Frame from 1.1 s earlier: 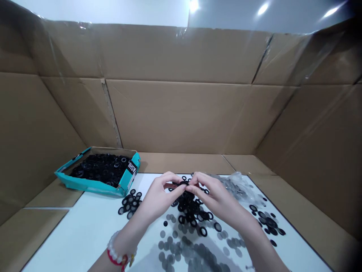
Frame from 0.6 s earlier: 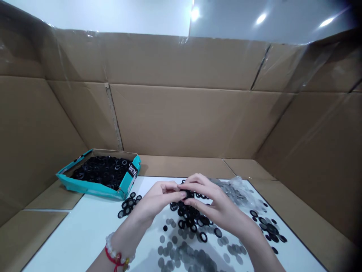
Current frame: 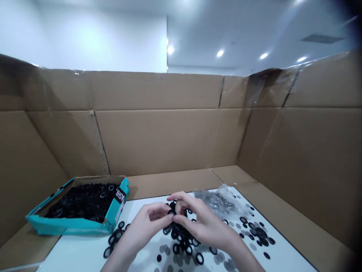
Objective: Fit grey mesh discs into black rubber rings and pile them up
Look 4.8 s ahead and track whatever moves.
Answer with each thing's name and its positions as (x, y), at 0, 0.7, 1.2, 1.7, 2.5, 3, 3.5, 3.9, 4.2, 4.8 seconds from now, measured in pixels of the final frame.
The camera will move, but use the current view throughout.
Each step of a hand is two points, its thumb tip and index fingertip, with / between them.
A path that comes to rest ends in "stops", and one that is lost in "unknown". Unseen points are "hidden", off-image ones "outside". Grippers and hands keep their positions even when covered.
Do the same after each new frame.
black rubber ring: hidden hidden hidden (164, 226) (169, 204) (168, 206) (167, 203) (169, 209) (171, 215) (168, 202)
grey mesh disc: hidden hidden hidden hidden (171, 206) (169, 207) (168, 205) (170, 209) (171, 216) (168, 204)
left hand: (178, 213)/(176, 218) (176, 217)/(174, 226) (129, 232)/(129, 228) (165, 232)/(166, 226) (172, 209)/(170, 200) (171, 205)/(165, 199) (169, 204)/(164, 201) (173, 209)/(168, 199) (176, 219)/(171, 204) (168, 203)/(166, 194)
right hand: (174, 215)/(168, 203) (172, 225)/(169, 217) outside unknown

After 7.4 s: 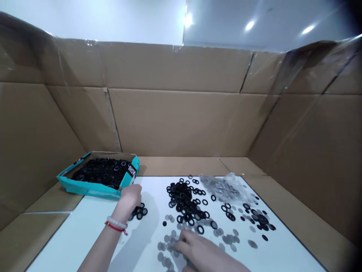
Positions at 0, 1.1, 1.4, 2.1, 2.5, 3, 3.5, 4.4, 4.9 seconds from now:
black rubber ring: hidden (176, 184) (178, 183) (180, 177) (179, 182) (180, 184) (182, 186) (182, 187) (185, 190)
left hand: (143, 199)/(141, 195) (180, 186)/(178, 186) (184, 186)/(183, 189) (179, 177)/(179, 178) (183, 182)/(181, 187) (182, 184)/(182, 185) (183, 185)/(183, 186) (185, 189)/(184, 195) (185, 189)/(185, 196)

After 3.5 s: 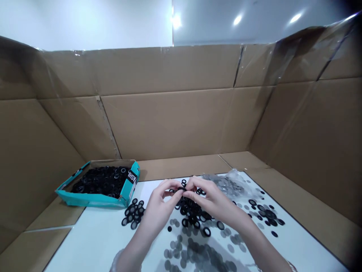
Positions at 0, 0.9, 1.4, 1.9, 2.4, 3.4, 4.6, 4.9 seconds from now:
left hand: (183, 189)/(183, 189) (186, 193)/(185, 199) (185, 193)/(186, 200) (186, 195)/(187, 201) (189, 195)/(187, 203) (186, 189)/(188, 193) (184, 193)/(178, 202) (184, 191)/(177, 203)
right hand: (184, 191)/(189, 197) (187, 190)/(190, 200) (184, 199)/(178, 194) (182, 194)/(174, 187) (184, 193)/(178, 183) (184, 187)/(191, 198) (180, 201)/(182, 196) (182, 190)/(193, 200)

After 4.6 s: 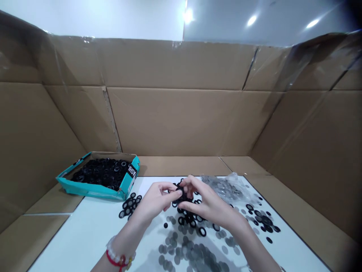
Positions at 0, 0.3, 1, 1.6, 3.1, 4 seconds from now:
black rubber ring: hidden hidden hidden hidden (180, 201) (147, 173)
left hand: (184, 191)/(178, 200) (186, 190)/(178, 201) (182, 189)/(177, 200) (174, 195)/(172, 201) (181, 207)/(182, 208) (149, 173)/(147, 174)
right hand: (180, 200)/(182, 195) (183, 189)/(193, 200) (182, 189)/(192, 201) (177, 205)/(182, 193) (186, 253)/(177, 254) (172, 227)/(167, 231)

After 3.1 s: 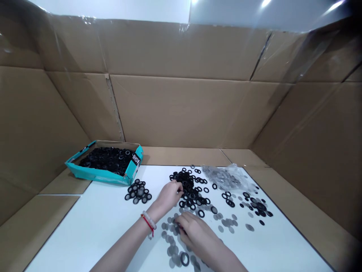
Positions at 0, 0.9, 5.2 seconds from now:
black rubber ring: (181, 187) (152, 159) (169, 172)
left hand: (182, 192)/(183, 193) (154, 159)/(151, 161) (172, 172)/(165, 169)
right hand: (186, 229)/(178, 229) (174, 208)/(169, 211) (233, 244)/(220, 226)

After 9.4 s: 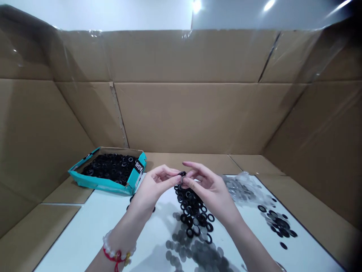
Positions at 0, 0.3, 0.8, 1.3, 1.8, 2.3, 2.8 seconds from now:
left hand: (181, 177)/(177, 177) (189, 183)/(183, 177) (186, 180)/(176, 171) (188, 176)/(185, 170) (186, 175)/(184, 174) (186, 175)/(186, 177) (189, 177)/(188, 181)
right hand: (185, 177)/(182, 165) (188, 178)/(188, 180) (186, 179)/(193, 190) (188, 179)/(189, 184) (189, 181)/(189, 185) (191, 180)/(195, 189) (191, 180)/(194, 191)

